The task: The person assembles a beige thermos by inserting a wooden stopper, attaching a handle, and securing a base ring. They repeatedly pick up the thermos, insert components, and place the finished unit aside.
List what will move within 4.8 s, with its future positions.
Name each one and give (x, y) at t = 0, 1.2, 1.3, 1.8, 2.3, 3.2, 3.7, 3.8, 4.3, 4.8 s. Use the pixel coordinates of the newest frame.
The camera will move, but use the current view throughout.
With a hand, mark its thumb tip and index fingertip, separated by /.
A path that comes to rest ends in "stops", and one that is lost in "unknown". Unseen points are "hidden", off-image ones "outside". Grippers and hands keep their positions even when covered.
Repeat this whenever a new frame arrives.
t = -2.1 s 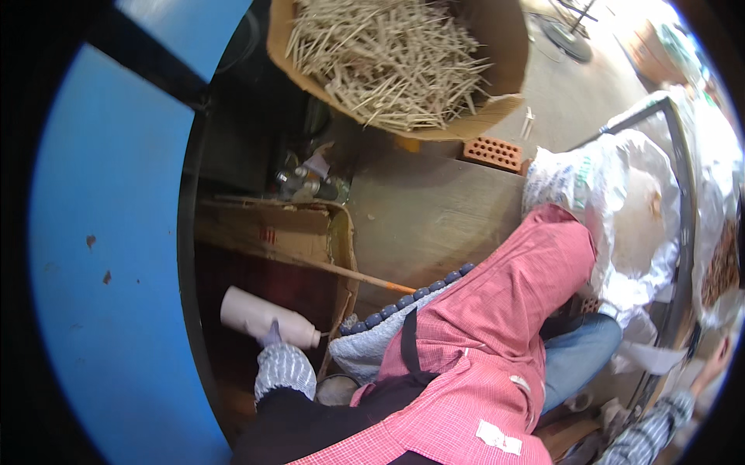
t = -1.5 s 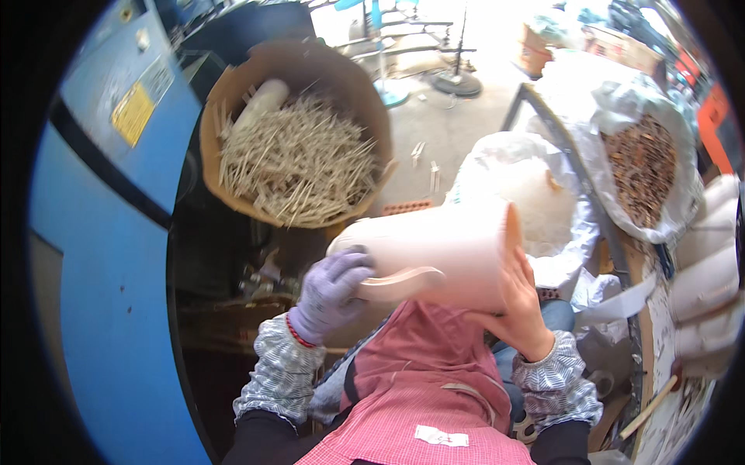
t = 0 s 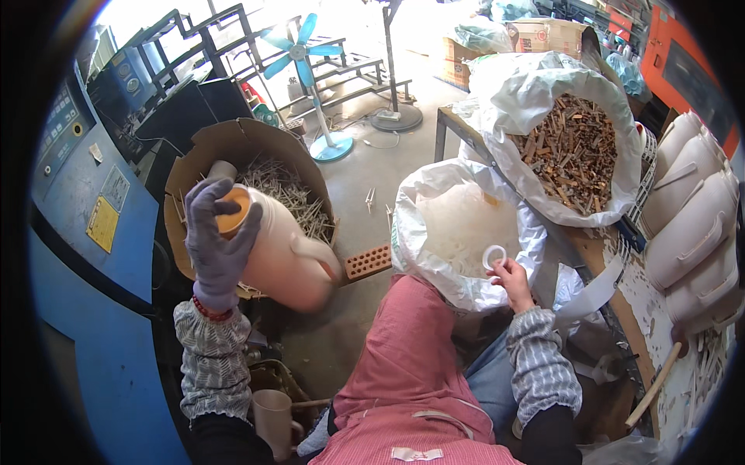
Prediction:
beige thermos body with side handle: (279, 250) (489, 281) (490, 279) (497, 306) (467, 317) (443, 327) (446, 328) (447, 327) (425, 361) (447, 382)
small dark label sticker: hidden hidden hidden hidden (620, 270) (442, 312) (437, 309) (443, 308) hidden hidden
copper handle trim strip: hidden hidden hidden hidden hidden hidden hidden hidden (565, 195) (520, 227)
left hand: (253, 207)/(234, 188) (532, 323)/(564, 263) (532, 324)/(562, 266) (502, 340)/(543, 317) (475, 209)/(459, 212) (434, 292)/(443, 263) (428, 310)/(439, 261) (427, 299)/(437, 264) (392, 329)/(391, 317) (429, 339)/(437, 327)
right hand: (495, 262)/(491, 264) (536, 307)/(534, 304) (533, 308)/(532, 303) (540, 349)/(531, 341) (616, 273)/(620, 269) (454, 309)/(457, 310) (449, 301)/(473, 293) (461, 295)/(476, 293) (573, 194)/(565, 187) (525, 234)/(523, 226)

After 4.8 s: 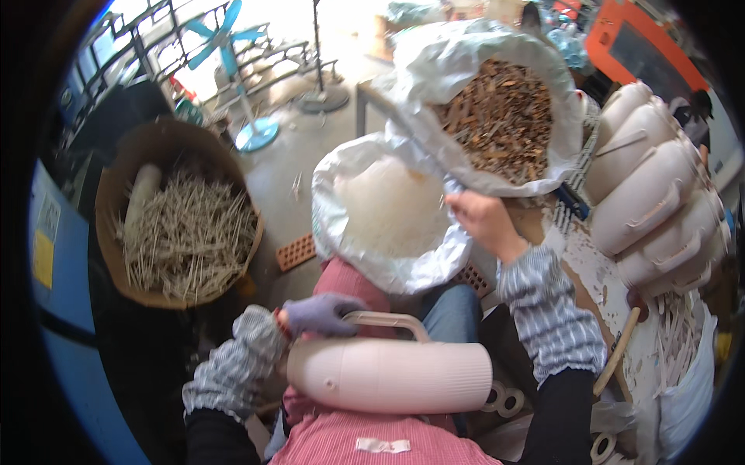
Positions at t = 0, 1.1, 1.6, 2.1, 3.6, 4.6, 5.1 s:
beige thermos body with side handle: (388, 373) (392, 379) (387, 365) (363, 371) (538, 302) (505, 289) (461, 301)
copper handle trim strip: (446, 202) (391, 336) hidden hidden (564, 248) (531, 239) (480, 242)
small copper trim piece: hidden hidden (504, 155) (369, 347) hidden hidden hidden
wooden-handled mallet: (620, 343) (620, 343) (620, 343) (620, 343) (640, 317) (622, 288) (622, 288)
left hand: (360, 331)/(369, 316) (371, 338)/(372, 328) (361, 360)/(367, 329) (355, 362)/(357, 344) (476, 230)/(484, 218) (433, 241)/(460, 197) (390, 227)/(397, 218)
right hand: (453, 209)/(450, 200) (484, 159)/(480, 154) (507, 160)/(508, 151) (374, 355)/(364, 339) (624, 326)/(641, 312) (625, 296)/(638, 280) (553, 456)/(570, 440)

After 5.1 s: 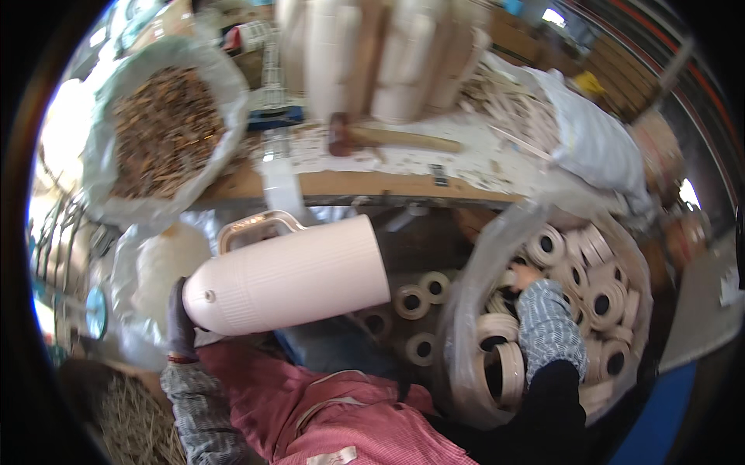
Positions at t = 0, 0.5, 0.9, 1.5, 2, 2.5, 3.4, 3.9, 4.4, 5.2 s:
beige thermos body with side handle: (286, 279) (266, 300) (188, 333) (222, 394) (229, 367) (238, 376) (242, 422) (234, 433) (253, 448) (252, 415)
copper handle trim strip: (250, 226) (205, 269) (154, 313) hidden hidden hidden hidden hidden hidden hidden
beige threaded base ring: (508, 279) (346, 210) (200, 264) hidden hidden hidden hidden hidden hidden hidden
beige U-shaped carry handle: hidden hidden hidden hidden hidden (531, 123) (216, 175) (171, 316) (178, 348) (154, 315)
left hand: (183, 292)/(184, 279) (194, 358)/(190, 346) (177, 397)/(169, 389) outside (194, 401)/(170, 370) (283, 432)/(236, 418) (205, 379)/(198, 357) (204, 416)/(211, 409) (241, 428)/(243, 426) (192, 404)/(196, 390)
right hand: (514, 293)/(514, 268) (356, 257)/(370, 188) (221, 303)/(203, 264) (259, 300)/(253, 304) (518, 143)/(535, 138) (530, 123)/(533, 129) (276, 301)/(264, 294) (268, 384)/(261, 383) (260, 370)/(250, 365) (234, 327)/(214, 329)

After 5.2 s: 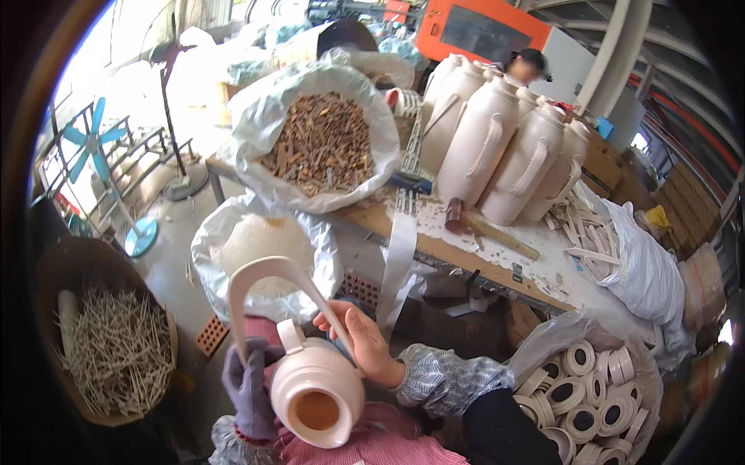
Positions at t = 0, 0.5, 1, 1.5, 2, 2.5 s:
beige thermos body with side handle: (317, 386) (496, 211) (573, 198) (563, 194) stops
beige U-shaped carry handle: (270, 270) (408, 257) hidden hidden hidden hidden
left hand: (252, 354)/(261, 347) (261, 357)/(275, 351) (314, 345)/(322, 334) (256, 348)/(261, 337) outside outside
right hand: (344, 313)/(316, 309) (551, 216)/(530, 226) (581, 199)/(591, 205) (413, 193)/(411, 186) (428, 209)/(427, 202) (431, 197)/(428, 190)

